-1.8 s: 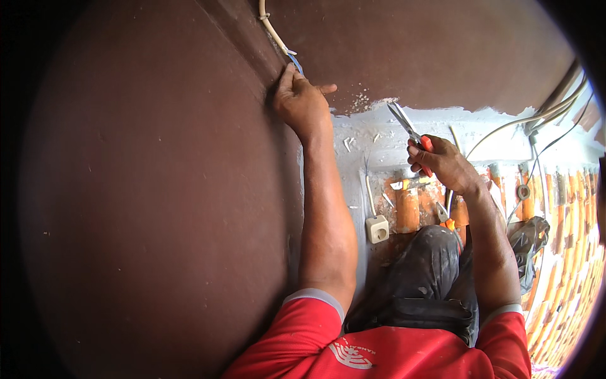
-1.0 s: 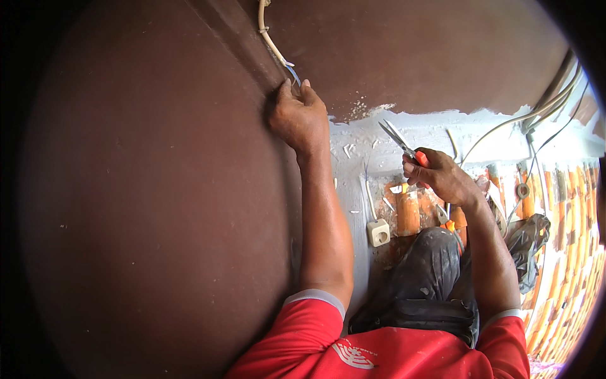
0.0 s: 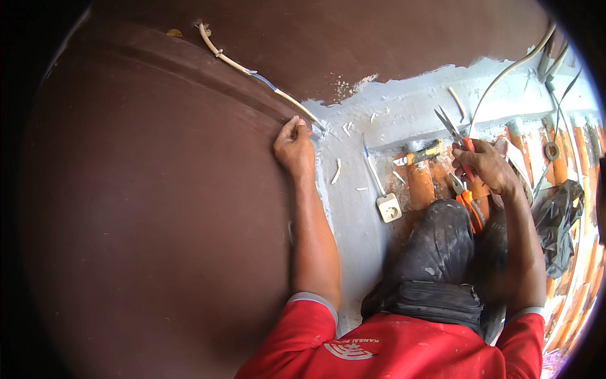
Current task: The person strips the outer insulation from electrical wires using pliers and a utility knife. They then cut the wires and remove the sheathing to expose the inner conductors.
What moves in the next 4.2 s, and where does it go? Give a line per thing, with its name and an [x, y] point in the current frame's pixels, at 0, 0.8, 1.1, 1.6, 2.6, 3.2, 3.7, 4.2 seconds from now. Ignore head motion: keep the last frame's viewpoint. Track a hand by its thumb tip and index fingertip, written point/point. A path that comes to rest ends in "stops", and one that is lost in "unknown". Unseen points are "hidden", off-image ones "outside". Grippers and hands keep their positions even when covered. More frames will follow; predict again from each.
red-handled snips: [459, 139] [415, 117] [421, 120] [429, 112] stops
yellow-orange utility knife: [419, 155] [419, 155] [419, 155] [419, 155] [381, 119] [296, 84] [295, 82] [287, 83]
left hand: [301, 122]/[297, 118] [337, 141]/[333, 130] [340, 140]/[335, 132] [342, 140]/[335, 134] [310, 114]/[303, 107] [301, 100]/[312, 105] stops
right hand: [455, 147]/[456, 153] [421, 138]/[420, 99] [428, 140]/[421, 96] [437, 132]/[428, 95] [389, 135]/[392, 129] [310, 80]/[314, 99] [308, 80]/[312, 97] [298, 85]/[305, 93]

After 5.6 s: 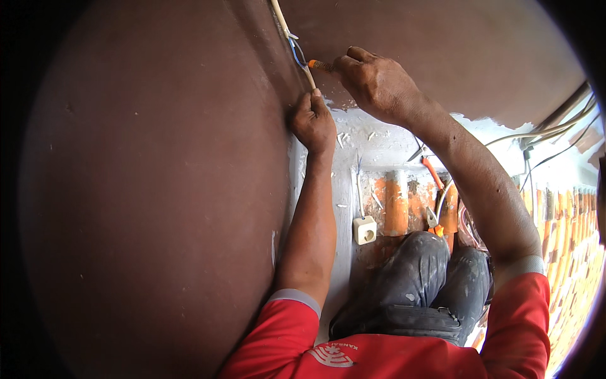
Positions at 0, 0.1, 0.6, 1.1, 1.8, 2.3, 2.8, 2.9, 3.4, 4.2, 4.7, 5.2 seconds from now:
yellow-orange utility knife: [321, 65] [329, 69] [381, 158] [391, 185] stops
orange-handled combination pliers: [436, 229] [436, 229] [436, 229] [436, 229] [436, 229] [445, 227] [431, 151] [427, 120] [314, 101] [310, 98] [310, 98] [316, 97]
left hand: [315, 93]/[321, 102] [314, 93]/[320, 101] [314, 93]/[322, 97] [309, 94]/[316, 99] [313, 90]/[317, 92] [314, 91]/[320, 96] [314, 92]/[319, 99] [314, 94]/[319, 103] [309, 105]/[322, 110] [297, 117]/[307, 119] [299, 115]/[313, 114] [306, 105]/[317, 106]
right hand: [340, 78]/[339, 69] [350, 78]/[348, 71] [395, 176]/[396, 165] [410, 179]/[415, 161] [430, 194]/[434, 184] [441, 235]/[445, 234] [437, 169]/[422, 162] [420, 151]/[401, 146] [311, 124]/[310, 133] [307, 120]/[303, 127] [305, 119]/[305, 129] [307, 126]/[311, 133]

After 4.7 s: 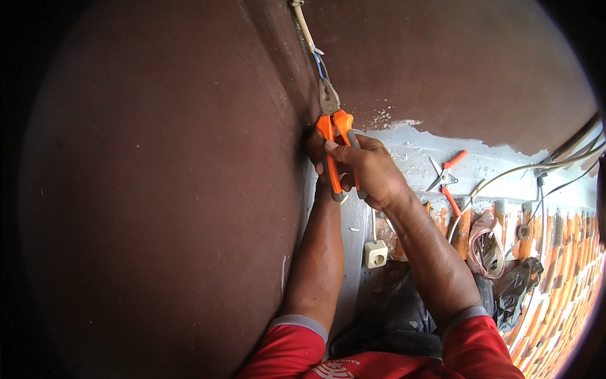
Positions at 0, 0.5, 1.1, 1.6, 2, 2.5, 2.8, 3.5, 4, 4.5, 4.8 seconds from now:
orange-handled combination pliers: [334, 122] [341, 122] [359, 123] [368, 138] [346, 125] [346, 123] [346, 123] [346, 124] [353, 126] [379, 134] [352, 124]
left hand: [320, 133]/[334, 134] [328, 123]/[338, 125] [335, 119]/[341, 128] [336, 114]/[341, 123] [345, 132]/[341, 132] [346, 132]/[345, 132] [347, 133]/[346, 133] [345, 132]/[343, 132] [336, 120]/[338, 126] [336, 116]/[342, 122] [344, 121]/[340, 119]
right hand: [328, 141]/[326, 150] [329, 149]/[331, 155] [368, 144]/[380, 141] [363, 158]/[366, 164] [344, 138]/[339, 152] [345, 134]/[338, 150] [345, 135]/[337, 150] [345, 136]/[337, 152] [349, 146]/[361, 159] [377, 155]/[387, 159] [349, 140]/[350, 151]

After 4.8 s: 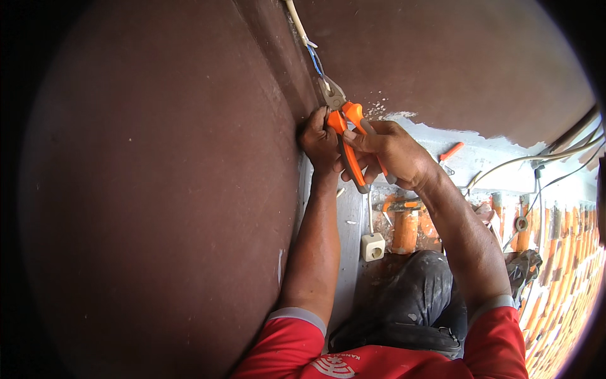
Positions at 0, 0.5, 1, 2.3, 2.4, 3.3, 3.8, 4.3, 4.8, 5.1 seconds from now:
right hand: [343, 132]/[344, 143] [342, 126]/[341, 143] [341, 122]/[334, 146] [342, 123]/[335, 141] [342, 123]/[335, 142] [350, 118]/[342, 144] [344, 123]/[343, 148] [342, 122]/[339, 146] [344, 121]/[346, 147] [356, 138]/[374, 142]

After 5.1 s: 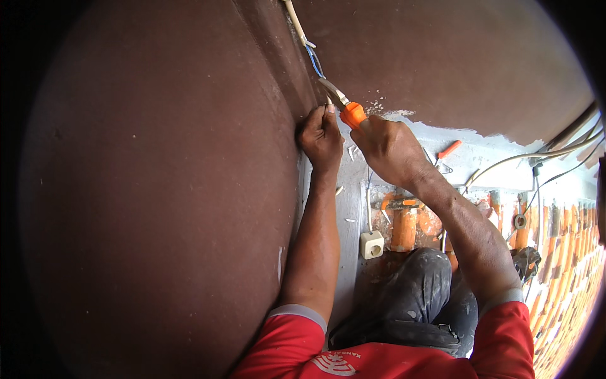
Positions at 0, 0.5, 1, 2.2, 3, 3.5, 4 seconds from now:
orange-handled combination pliers: [352, 114] [344, 113] [340, 109] [343, 108] [357, 108] [365, 113] [360, 102]
right hand: [353, 137]/[371, 141] [350, 130]/[351, 145] [344, 122]/[344, 141] [345, 120]/[343, 138] [363, 128]/[380, 125] [366, 131]/[370, 137] [364, 123]/[374, 121]

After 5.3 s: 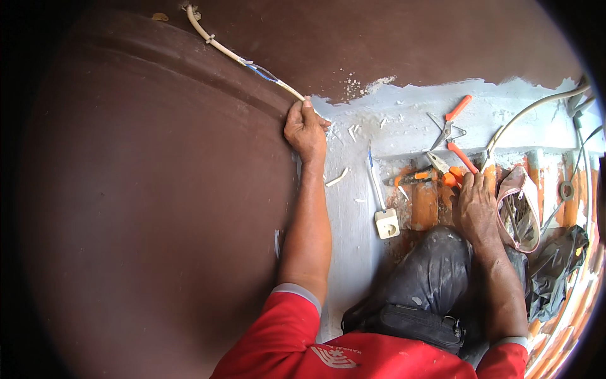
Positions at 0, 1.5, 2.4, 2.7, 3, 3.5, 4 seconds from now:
orange-handled combination pliers: [452, 176] [447, 181] [449, 181] [449, 181] [449, 181] [453, 180] [419, 157]
left hand: [308, 100]/[314, 100] [370, 187]/[366, 188] [368, 186]/[365, 184] [370, 189]/[369, 186] [373, 190]/[371, 187] [375, 189]/[373, 188] [349, 173]/[348, 169]
right hand: [461, 195]/[468, 181] [456, 199]/[472, 186] [495, 236]/[497, 233] [469, 226]/[474, 226] [467, 207]/[480, 203] [460, 211]/[474, 198] [438, 199]/[429, 170]

